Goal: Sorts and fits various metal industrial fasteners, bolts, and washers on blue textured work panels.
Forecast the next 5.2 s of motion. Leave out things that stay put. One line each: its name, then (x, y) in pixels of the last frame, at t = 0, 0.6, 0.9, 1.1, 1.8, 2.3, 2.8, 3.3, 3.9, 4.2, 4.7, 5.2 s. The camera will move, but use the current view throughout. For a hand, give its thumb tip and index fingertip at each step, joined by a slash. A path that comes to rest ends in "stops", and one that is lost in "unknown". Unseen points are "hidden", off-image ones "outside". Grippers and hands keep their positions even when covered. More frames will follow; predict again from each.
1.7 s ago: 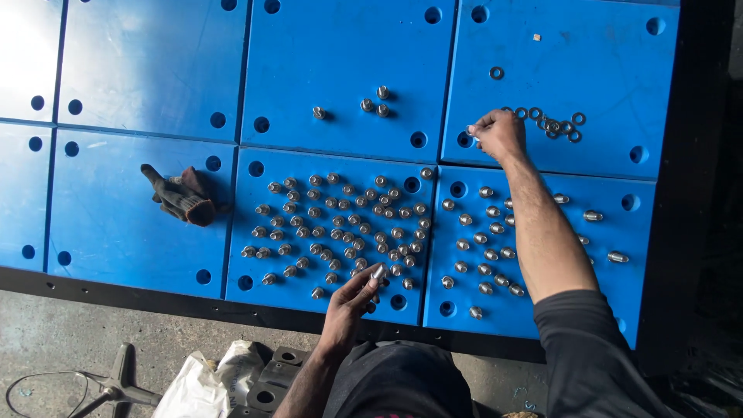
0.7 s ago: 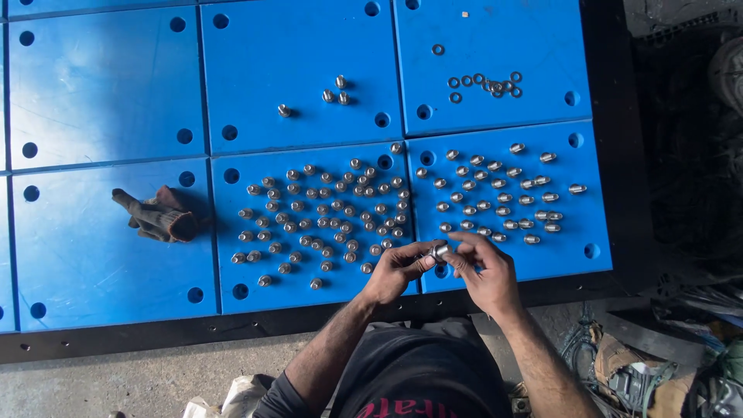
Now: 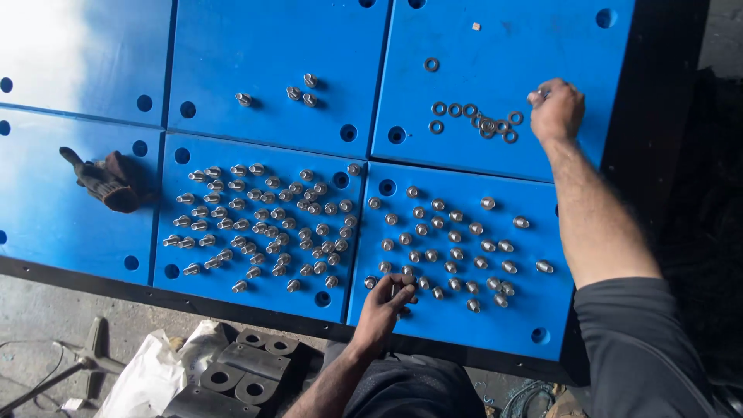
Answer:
steel bolt: (397, 287) hidden hidden hidden (451, 259) (454, 241) (468, 228) (455, 139) (471, 89) stops
flat metal washer: (432, 65) (432, 65) (432, 65) (432, 65) (432, 65) (432, 65) (432, 65) (432, 65) (443, 83) (448, 91) hidden hidden
flat metal washer: (437, 127) (437, 127) (437, 127) (437, 127) (437, 127) (437, 127) (437, 127) (437, 127) (437, 127) (437, 127) (445, 134) (444, 145)
flat metal washer: (515, 117) (515, 117) (515, 117) (515, 117) (515, 117) (515, 117) (515, 117) (515, 117) (515, 117) (531, 126) hidden hidden
left hand: (409, 289)/(411, 282) (411, 149)/(399, 149) (427, 147)/(423, 149) (545, 229)/(574, 198) (452, 271)/(453, 254) (440, 244)/(441, 236) (466, 226)/(468, 220) (468, 144)/(465, 130) (450, 94)/(451, 67) (441, 101)/(440, 86) (436, 123)/(437, 126) (443, 152)/(433, 143)
right hand: (530, 98)/(540, 94) (540, 189)/(542, 188) (526, 252)/(525, 250) (496, 252)/(494, 253) (463, 256)/(466, 253) (465, 248)/(474, 244) (476, 234)/(479, 216) (548, 212)/(541, 208) (524, 184)/(532, 174) (512, 151)/(529, 128) (525, 136)/(528, 135) (503, 153)/(518, 150)

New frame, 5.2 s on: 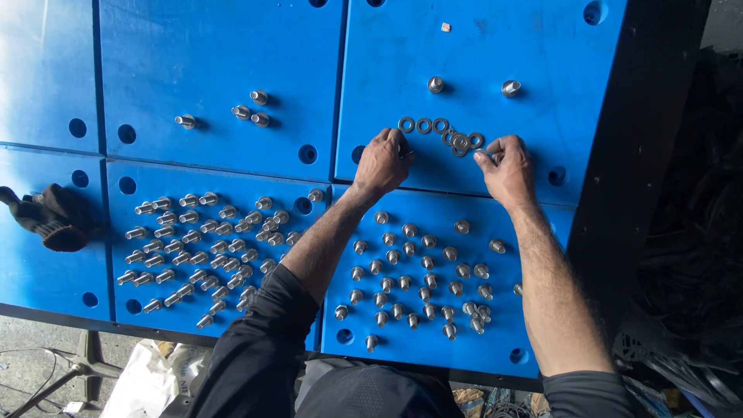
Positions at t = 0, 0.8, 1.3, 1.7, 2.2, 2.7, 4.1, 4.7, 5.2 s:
bunch of metal washers: (462, 143) (421, 176) (420, 180) (421, 173) (417, 179) (418, 173) (428, 178) (424, 175) (413, 177)
left hand: (410, 156)/(399, 147) (418, 152)/(428, 163) (418, 159)/(428, 168) (412, 150)/(431, 152) (413, 158)/(426, 164) (412, 153)/(431, 155) (421, 156)/(440, 162) (417, 154)/(434, 161) (409, 153)/(424, 160)
right hand: (475, 155)/(491, 150) (455, 139)/(478, 136) (454, 142)/(475, 134) (434, 153)/(445, 140) (441, 138)/(453, 129) (453, 160)/(472, 137) (460, 169)/(475, 157) (447, 142)/(465, 129) (441, 129)/(454, 120)

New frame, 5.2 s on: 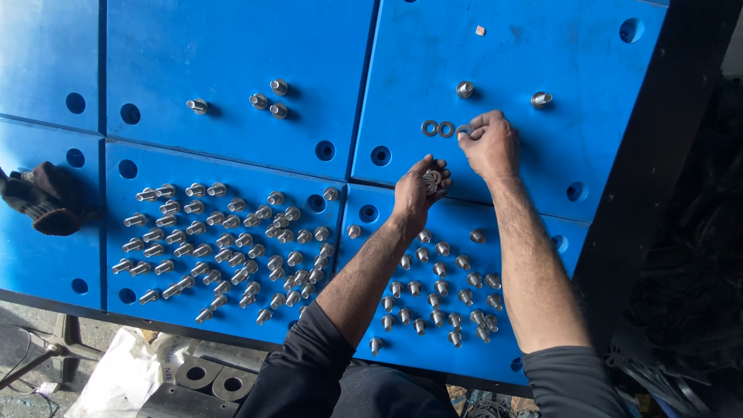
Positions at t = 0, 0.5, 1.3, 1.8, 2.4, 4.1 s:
flat metal washer: (430, 128) (430, 128) (431, 168) hidden hidden hidden
bunch of metal washers: (433, 181) (421, 174) (425, 173) (400, 288) (384, 347) (408, 359)
steel bolt: hidden hidden hidden (539, 305) (507, 247) hidden
left hand: (428, 156)/(443, 164) (411, 153)/(430, 157) (409, 152)/(429, 153) (404, 250)/(398, 278) (392, 323)/(395, 338) (411, 335)/(411, 354)
right hand: (461, 133)/(474, 125) (440, 137)/(451, 122) (433, 172)/(446, 149) (543, 289)/(559, 272) (504, 250)/(511, 238) (524, 31)/(539, 12)

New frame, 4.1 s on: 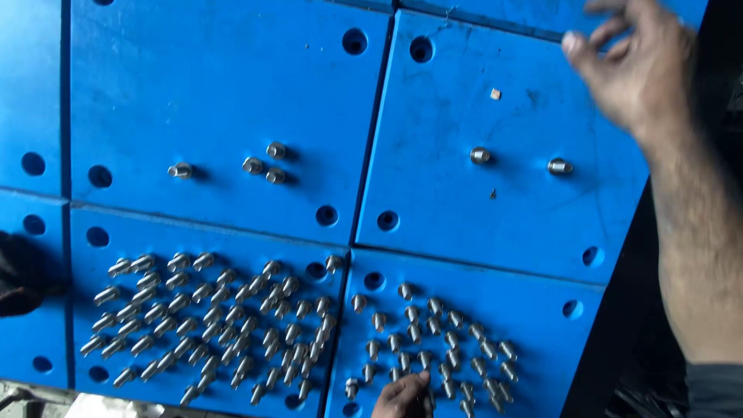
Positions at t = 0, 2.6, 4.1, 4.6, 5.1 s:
bunch of metal washers: (423, 402) (425, 374) (430, 367) (433, 352) (437, 336)
steel bolt: (489, 347) (489, 347) (520, 246) hidden hidden
left hand: (423, 374)/(425, 395) (439, 353)/(440, 370) (436, 336)/(434, 353) unknown
right hand: (567, 57)/(586, 34) (565, 48)/(575, 38) (519, 251)/(518, 233) outside (583, 26)/(594, 10)

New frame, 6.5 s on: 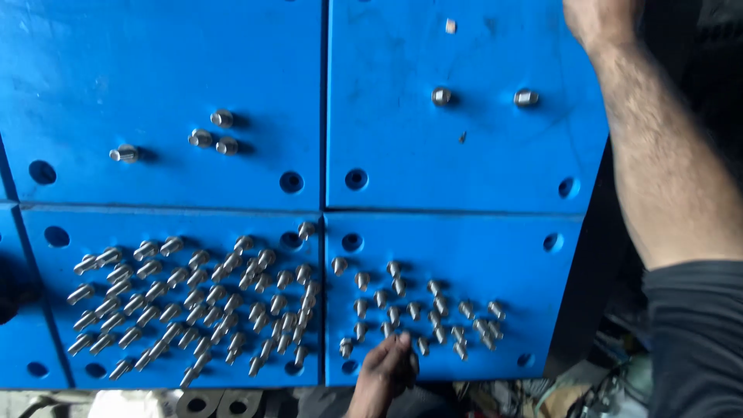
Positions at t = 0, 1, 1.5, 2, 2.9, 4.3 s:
bunch of metal washers: (406, 368) (437, 397) (434, 392) (428, 389) (433, 403) (426, 384)
steel bolt: (496, 310) (534, 234) (467, 270) (464, 109) hidden (463, 110)
bunch of steel bolts: (488, 331) (488, 331) (488, 331) (488, 331) (513, 313) (520, 122)
left hand: (404, 340)/(411, 354) (437, 367)/(441, 379) (431, 360)/(437, 376) (426, 358)/(433, 371) (435, 373)/(437, 388) (425, 354)/(431, 366)

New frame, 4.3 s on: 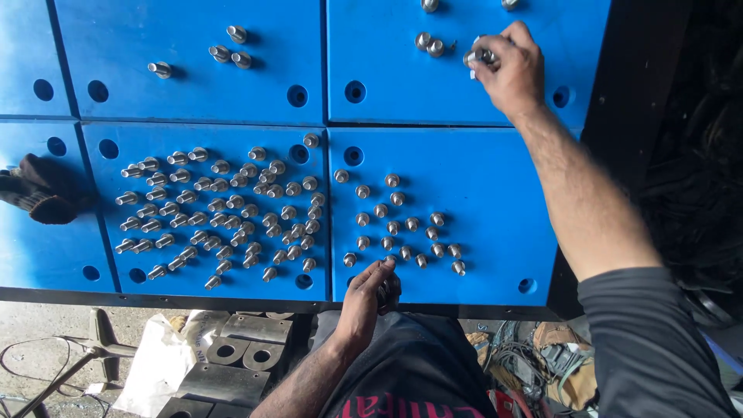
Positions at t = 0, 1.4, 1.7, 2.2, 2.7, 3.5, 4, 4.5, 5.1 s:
bunch of metal washers: (388, 291) (377, 291) (375, 287) (391, 313) (396, 325) (385, 319) (376, 308) stops
bunch of steel bolts: (483, 57) (473, 33) (473, 33) hidden hidden hidden hidden hidden hidden
bunch of steel bolts: (439, 238) (439, 238) (439, 238) (439, 223) (449, 234) (456, 225) (502, 198) (511, 192) (511, 192)
steel bolt: (459, 267) (459, 267) (459, 267) (459, 267) (459, 267) (459, 267) (459, 267) (459, 267) (468, 249)
left hand: (388, 264)/(395, 278) (372, 264)/(379, 275) (372, 260)/(377, 277) (386, 285)/(395, 296) (392, 295)/(400, 305) (387, 292)/(392, 304) (377, 286)/(386, 286) (373, 282)/(379, 290) (376, 287)/(382, 296)
right hand: (467, 65)/(473, 55) outside (477, 15)/(480, 14) (447, 249)/(432, 218) (446, 238)/(442, 225) (455, 238)/(442, 230) (491, 205)/(490, 192) (476, 253)/(485, 228) (466, 236)/(469, 230)

